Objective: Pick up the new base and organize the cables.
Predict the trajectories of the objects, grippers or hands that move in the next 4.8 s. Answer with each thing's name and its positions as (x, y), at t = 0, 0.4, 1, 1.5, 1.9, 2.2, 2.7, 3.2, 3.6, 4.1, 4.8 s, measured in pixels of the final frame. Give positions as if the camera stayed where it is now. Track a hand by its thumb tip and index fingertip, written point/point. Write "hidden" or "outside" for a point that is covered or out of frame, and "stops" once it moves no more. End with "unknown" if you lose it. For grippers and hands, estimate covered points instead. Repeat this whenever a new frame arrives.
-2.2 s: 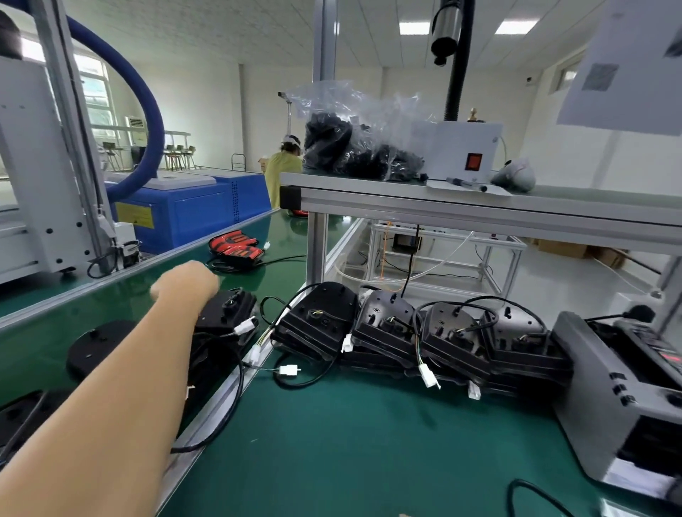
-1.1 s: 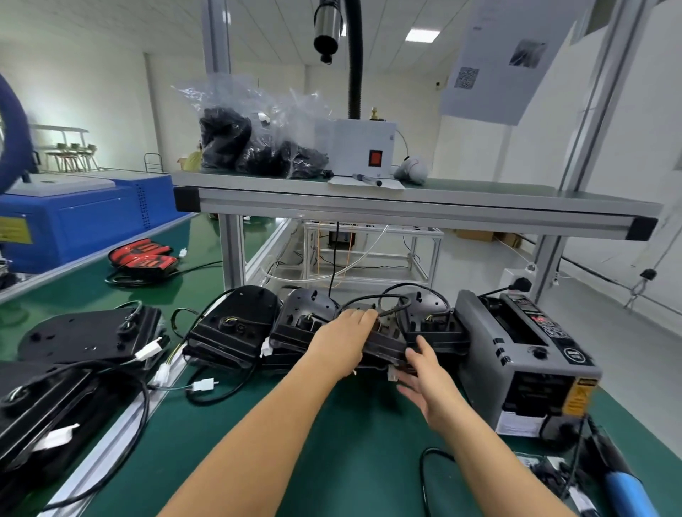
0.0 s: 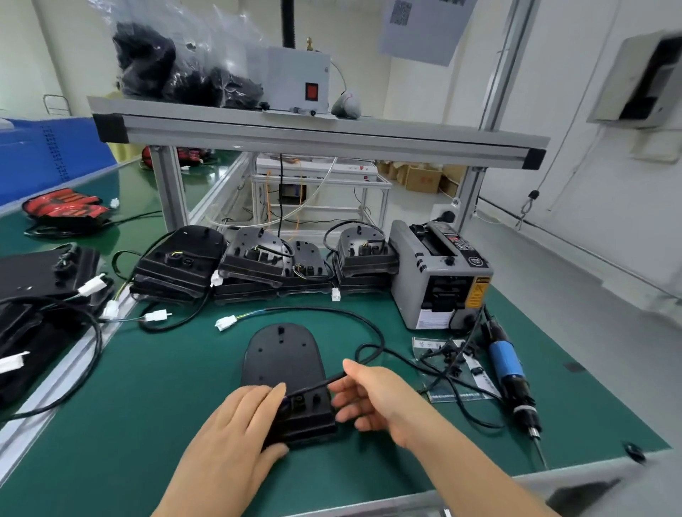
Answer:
small black cable clip: hidden hidden hidden hidden hidden hidden hidden (334, 382) (319, 389) (310, 409) (310, 403)
left hand: (296, 432)/(275, 401) (298, 423)/(292, 401) (297, 410)/(294, 399) (292, 408)/(297, 400) (285, 413)/(297, 394) (275, 439)/(296, 409) (290, 427)/(297, 406) (303, 398)/(304, 383) (313, 390)/(316, 393) (307, 412)/(302, 421) (292, 412)/(297, 398)
right hand: (342, 361)/(327, 392) (348, 386)/(346, 425) (500, 355)/(481, 356) (466, 366)/(454, 361) (487, 361)/(473, 356) (476, 360)/(471, 358) (487, 342)/(483, 353) (341, 383)/(329, 379) (321, 401)/(311, 390) (316, 419)/(311, 419) (314, 412)/(318, 422)

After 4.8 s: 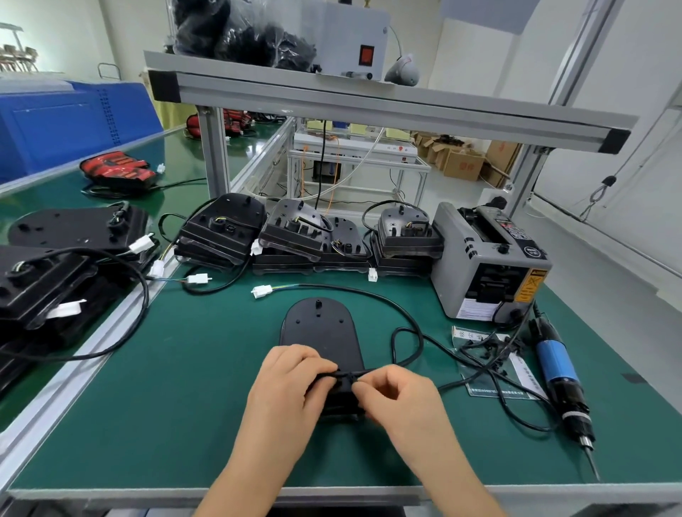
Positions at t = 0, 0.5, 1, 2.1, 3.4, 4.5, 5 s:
left hand: (328, 386)/(334, 372) (326, 381)/(333, 375) (327, 381)/(334, 374) (338, 384)/(336, 378) (347, 387)/(344, 394) stops
right hand: (352, 388)/(356, 399) (348, 387)/(355, 395) (348, 382)/(357, 388) (346, 372)/(346, 381) (477, 330)/(468, 332) (392, 348)/(398, 356) (352, 381)/(359, 387)

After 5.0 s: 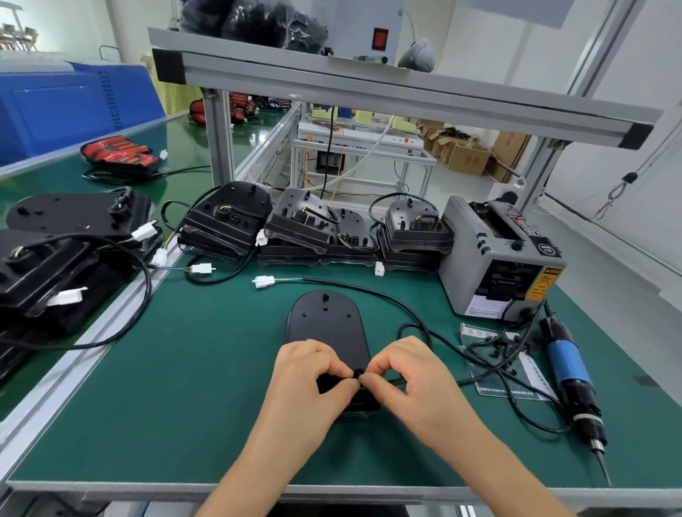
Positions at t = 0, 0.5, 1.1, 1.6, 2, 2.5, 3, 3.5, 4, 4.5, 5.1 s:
small black cable clip: (357, 375) (358, 374) (356, 375) (349, 373) (343, 372) (342, 372) (341, 372) (341, 373) hidden hidden hidden
left hand: (358, 382)/(357, 388) (358, 381)/(357, 384) (356, 385)/(354, 390) (355, 384)/(353, 388) (324, 381)/(333, 384) (327, 381)/(334, 387) (325, 381)/(332, 387) (326, 380)/(333, 385) (344, 385)/(346, 380) (361, 377)/(341, 368) (363, 370)/(347, 355)
right hand: (361, 378)/(368, 385) (357, 376)/(368, 385) (354, 368)/(363, 377) (352, 367)/(353, 371) (349, 369)/(354, 377) (347, 362)/(350, 364) (343, 364)/(345, 364) (332, 364)/(342, 362) (336, 364)/(349, 359) (341, 361)/(347, 358) (333, 363)/(335, 358)

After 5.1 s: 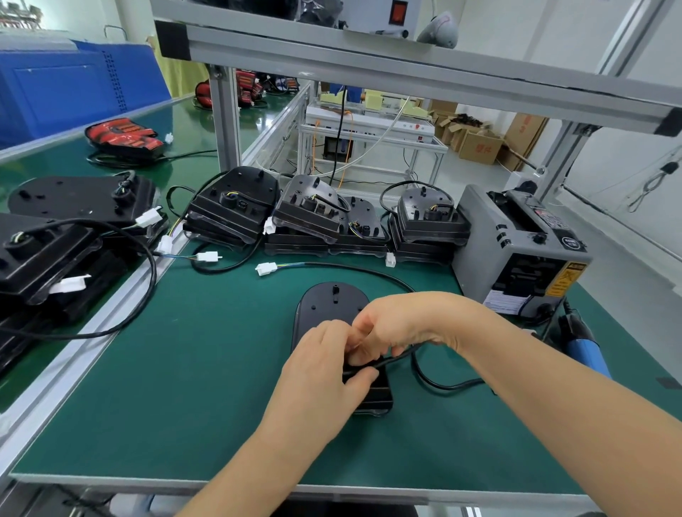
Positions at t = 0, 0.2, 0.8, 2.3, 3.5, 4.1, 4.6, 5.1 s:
left hand: (376, 367)/(360, 352) (371, 370)/(360, 350) (346, 394)/(350, 390) (358, 377)/(343, 389) (357, 372)/(353, 378) stops
right hand: (344, 359)/(346, 353) (345, 361)/(353, 358) (350, 362)/(361, 357) (368, 381)/(373, 365) (367, 359)/(343, 353) (347, 358)/(352, 360) (346, 360)/(352, 357) (491, 318)/(492, 334)

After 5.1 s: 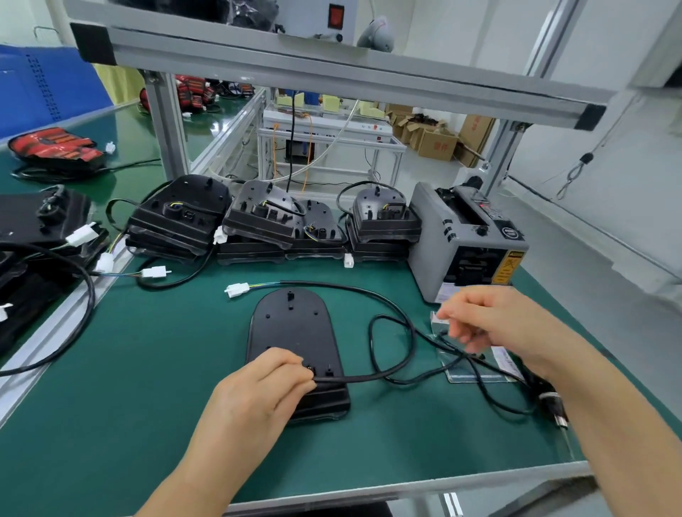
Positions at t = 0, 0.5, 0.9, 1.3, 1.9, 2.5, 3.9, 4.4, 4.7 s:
blue and black electric screwdriver: (532, 365) (537, 361) (589, 332) (486, 283) (339, 230) (299, 228) (269, 236) (348, 226) (497, 271)
right hand: (439, 311)/(441, 326) (498, 339)/(534, 350) (560, 301)/(543, 325) (505, 235)/(490, 253) (357, 206)/(365, 208) (322, 205)/(328, 203) (301, 221)/(305, 227) (359, 208)/(366, 206) (478, 242)/(487, 242)

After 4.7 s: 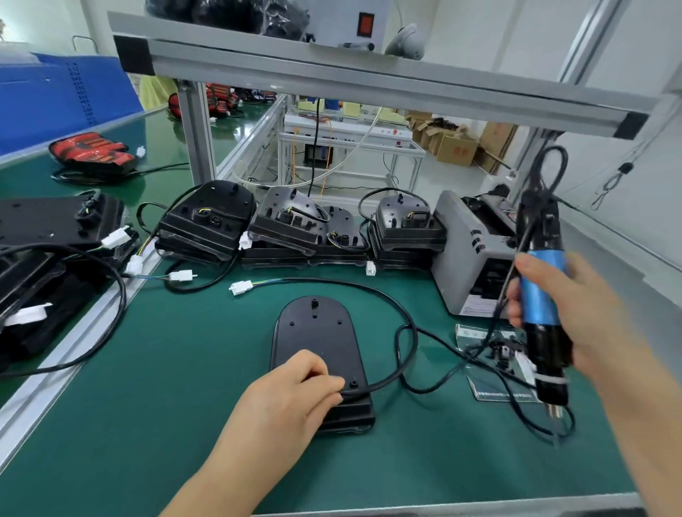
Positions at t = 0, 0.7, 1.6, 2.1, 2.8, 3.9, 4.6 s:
blue and black electric screwdriver: (543, 293) (589, 368) (575, 366) (582, 369) hidden hidden hidden
piece of black tape: hidden hidden hidden hidden hidden (510, 275) (485, 294)
left hand: (337, 403)/(340, 395) (336, 411)/(341, 400) (340, 396)/(345, 378) (336, 404)/(336, 400) (339, 396)/(343, 390) (338, 395)/(342, 391) (334, 385)/(339, 373)
right hand: (514, 258)/(522, 257) (552, 338)/(590, 346) (547, 340)/(579, 342) (554, 338)/(591, 339) (524, 287)/(518, 287) (509, 278)/(522, 282) (490, 296)/(505, 309)

